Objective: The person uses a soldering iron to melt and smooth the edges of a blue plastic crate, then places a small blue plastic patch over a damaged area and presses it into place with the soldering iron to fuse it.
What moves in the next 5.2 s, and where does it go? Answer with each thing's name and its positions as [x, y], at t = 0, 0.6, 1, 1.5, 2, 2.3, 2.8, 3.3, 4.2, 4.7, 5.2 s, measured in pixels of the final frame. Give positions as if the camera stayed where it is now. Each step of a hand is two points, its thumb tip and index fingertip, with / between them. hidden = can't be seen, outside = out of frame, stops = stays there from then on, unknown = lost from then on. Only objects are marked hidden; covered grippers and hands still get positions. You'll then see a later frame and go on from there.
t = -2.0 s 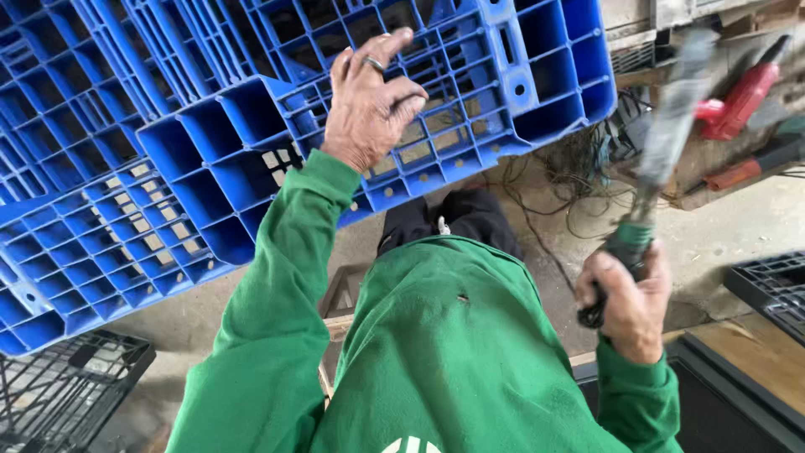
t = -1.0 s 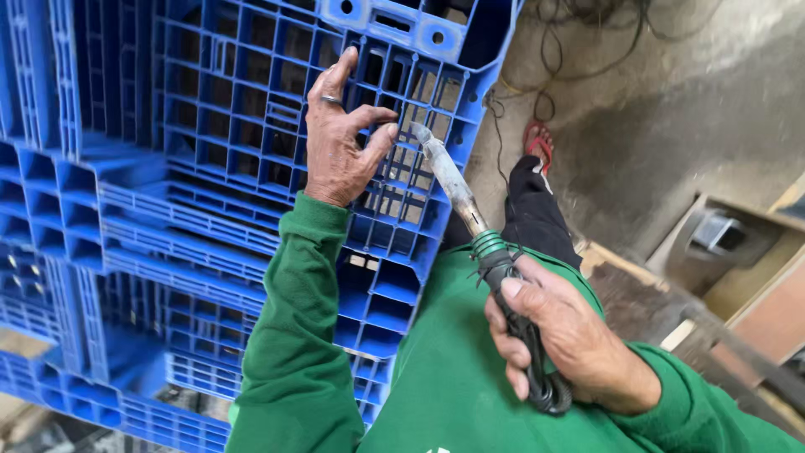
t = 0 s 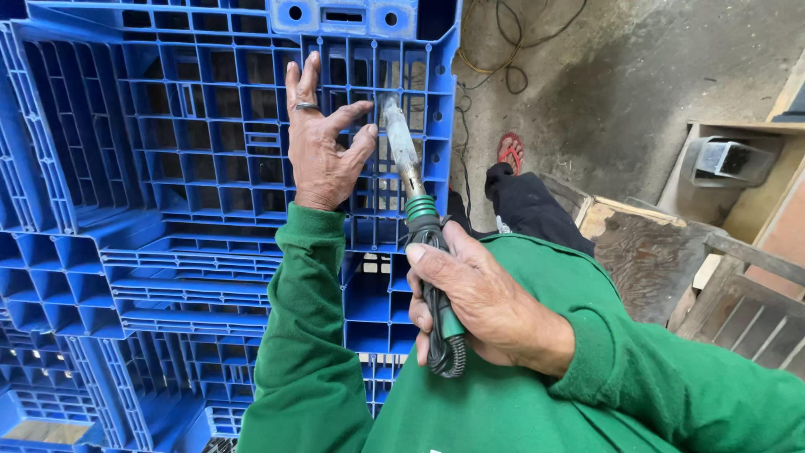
soldering iron with green and black handle: [421, 211] [410, 218] [419, 210] [427, 210] [425, 208] [431, 217] [434, 217] [438, 211] [446, 218] [442, 218] [433, 213]
right hand: [417, 251]/[418, 258] [393, 257]/[403, 255] [401, 253]/[404, 242] [414, 259]/[419, 243] [416, 257]/[416, 244] [423, 267]/[421, 247] [428, 268]/[439, 258] [436, 261]/[445, 249] [449, 261]/[460, 257] [445, 261]/[455, 261] [436, 256]/[441, 253]

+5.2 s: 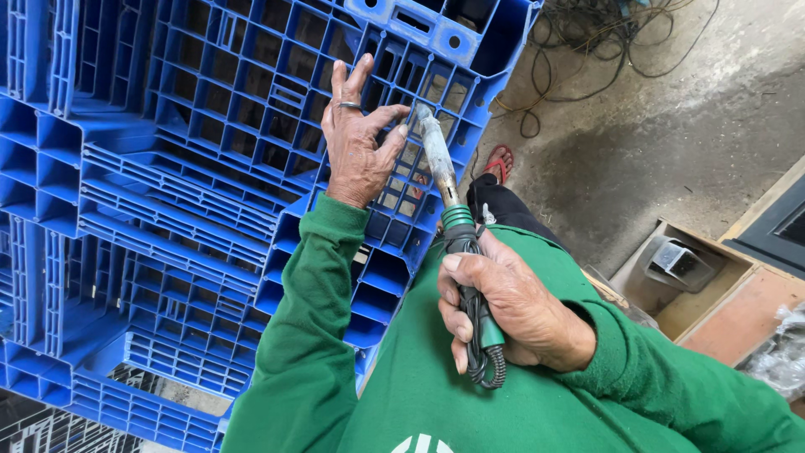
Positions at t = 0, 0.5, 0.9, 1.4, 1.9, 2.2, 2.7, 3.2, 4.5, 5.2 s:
soldering iron with green and black handle: [457, 219] [461, 209] [466, 209] [485, 218] [496, 210] [498, 211] [540, 196] [498, 111] [500, 90] [547, 172]
left hand: [409, 132]/[408, 117] [406, 133]/[409, 115] [403, 132]/[407, 112] [405, 135]/[405, 119] [401, 133]/[400, 127] [399, 134]/[400, 128] [394, 127]/[401, 117] [394, 127]/[401, 116] [399, 129]/[403, 114] [393, 126]/[399, 120]
right hand: [451, 260]/[452, 258] [462, 243]/[463, 257] [469, 243]/[472, 247] [494, 251]/[474, 233] [508, 233]/[504, 245] [517, 233]/[511, 238] [572, 251]/[556, 178] [562, 152]/[503, 108] [557, 122]/[501, 86] [589, 225]/[568, 157]

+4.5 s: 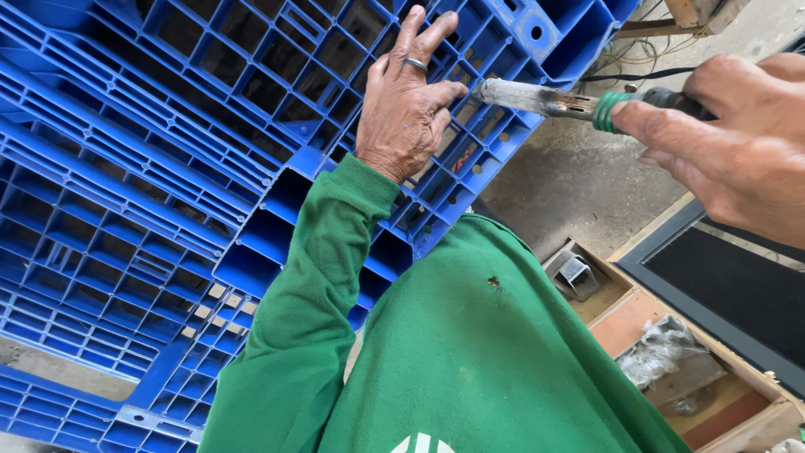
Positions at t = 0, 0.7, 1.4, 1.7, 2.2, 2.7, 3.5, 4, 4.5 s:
soldering iron with green and black handle: [608, 112] [603, 197] [582, 223] [576, 222] [574, 212] [572, 208] [596, 174] [616, 175] [624, 143]
left hand: [449, 115]/[461, 100] [445, 109]/[456, 105] [441, 117]/[458, 110] [445, 108]/[462, 111] [444, 115]/[453, 117] [446, 113]/[453, 115] [438, 98]/[447, 89] [384, 79]/[356, 54] [383, 78]/[365, 57]
right hand: [652, 158]/[618, 110] [636, 253]/[620, 187] [603, 279]/[590, 211] [601, 278]/[584, 211] [601, 278]/[587, 208] [608, 269]/[581, 207] [674, 246]/[616, 176] [671, 224]/[629, 160] [707, 167]/[624, 132]

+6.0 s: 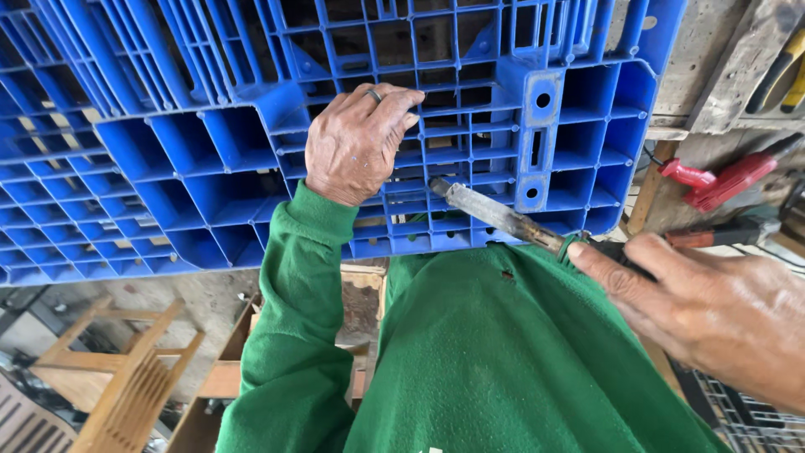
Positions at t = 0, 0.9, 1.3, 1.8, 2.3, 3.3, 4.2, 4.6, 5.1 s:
soldering iron with green and black handle: [570, 249] [524, 292] [549, 295] [536, 290] [545, 284] [709, 213] [561, 294] [524, 303] [527, 285]
left hand: [417, 118]/[415, 97] [404, 120]/[401, 100] [406, 110]/[396, 84] [405, 101]/[392, 80] [401, 106]/[389, 83] [509, 363]/[521, 347] [415, 240]/[421, 228] [422, 221]/[417, 197] [433, 220]/[431, 194]
right hand: [640, 310]/[588, 256] [552, 370]/[527, 293] [553, 352]/[558, 284] [557, 330]/[540, 298] [569, 328]/[556, 284] [670, 318]/[617, 244] [622, 352]/[636, 328] [453, 280]/[503, 278] [448, 250]/[475, 261]

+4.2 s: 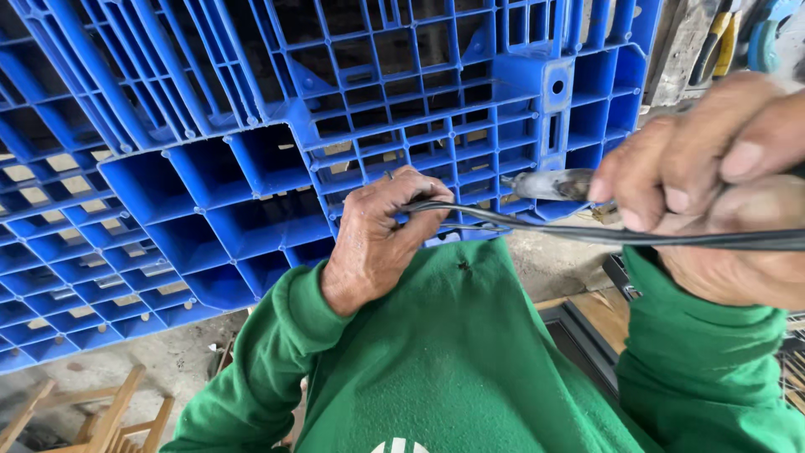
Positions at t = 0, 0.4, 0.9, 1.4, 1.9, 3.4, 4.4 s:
soldering iron with green and black handle: [642, 189] [626, 193] [636, 167] [622, 189] [618, 184] [552, 196] [571, 170]
left hand: [446, 206]/[449, 193] [438, 194]/[436, 165] [446, 193]/[444, 163] [442, 192]/[440, 160] [442, 209]/[438, 197] [378, 137]/[372, 124] [415, 127]/[406, 113]
right hand: [732, 208]/[723, 193] [545, 196]/[590, 183] [543, 159]/[571, 164] [544, 209]/[554, 204] [535, 189]/[577, 186] [532, 168]/[527, 172] [496, 172]/[541, 170]

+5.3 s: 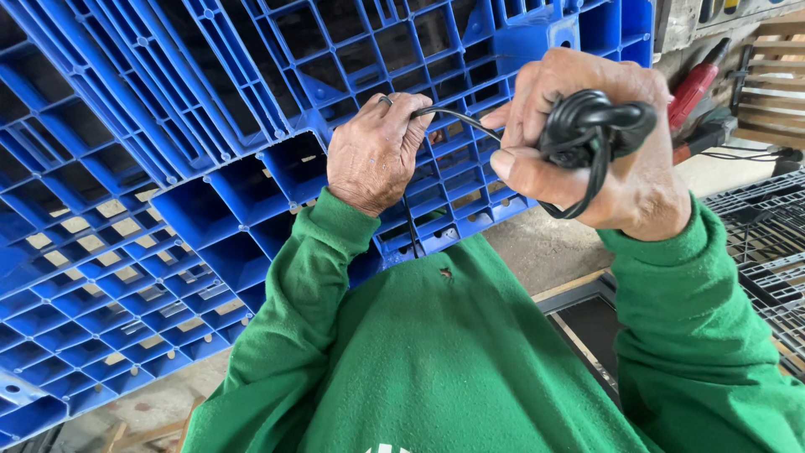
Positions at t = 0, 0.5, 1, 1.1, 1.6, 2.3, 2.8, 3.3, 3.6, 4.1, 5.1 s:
soldering iron with green and black handle: [569, 138] [568, 135] [603, 118] [586, 118] [579, 126] [762, 310] [653, 222] [625, 218] [568, 228] [564, 187] [556, 202]
left hand: [435, 115]/[425, 105] [435, 114]/[424, 104] [421, 114]/[417, 96] [411, 111]/[410, 93] [402, 217]/[403, 199] [637, 289]/[650, 287] [665, 288]/[628, 281] [582, 267]/[592, 218] outside/[372, 2] outside/[356, 21] outside/[359, 18]
right hand: [502, 159]/[537, 138] [500, 160]/[536, 137] [524, 132]/[566, 107] [516, 139]/[552, 119] [514, 159]/[548, 142] [686, 360]/[754, 368] [669, 276]/[750, 301] [633, 240]/[603, 222] [562, 262]/[584, 214] [566, 226]/[576, 172] [558, 239]/[570, 183]

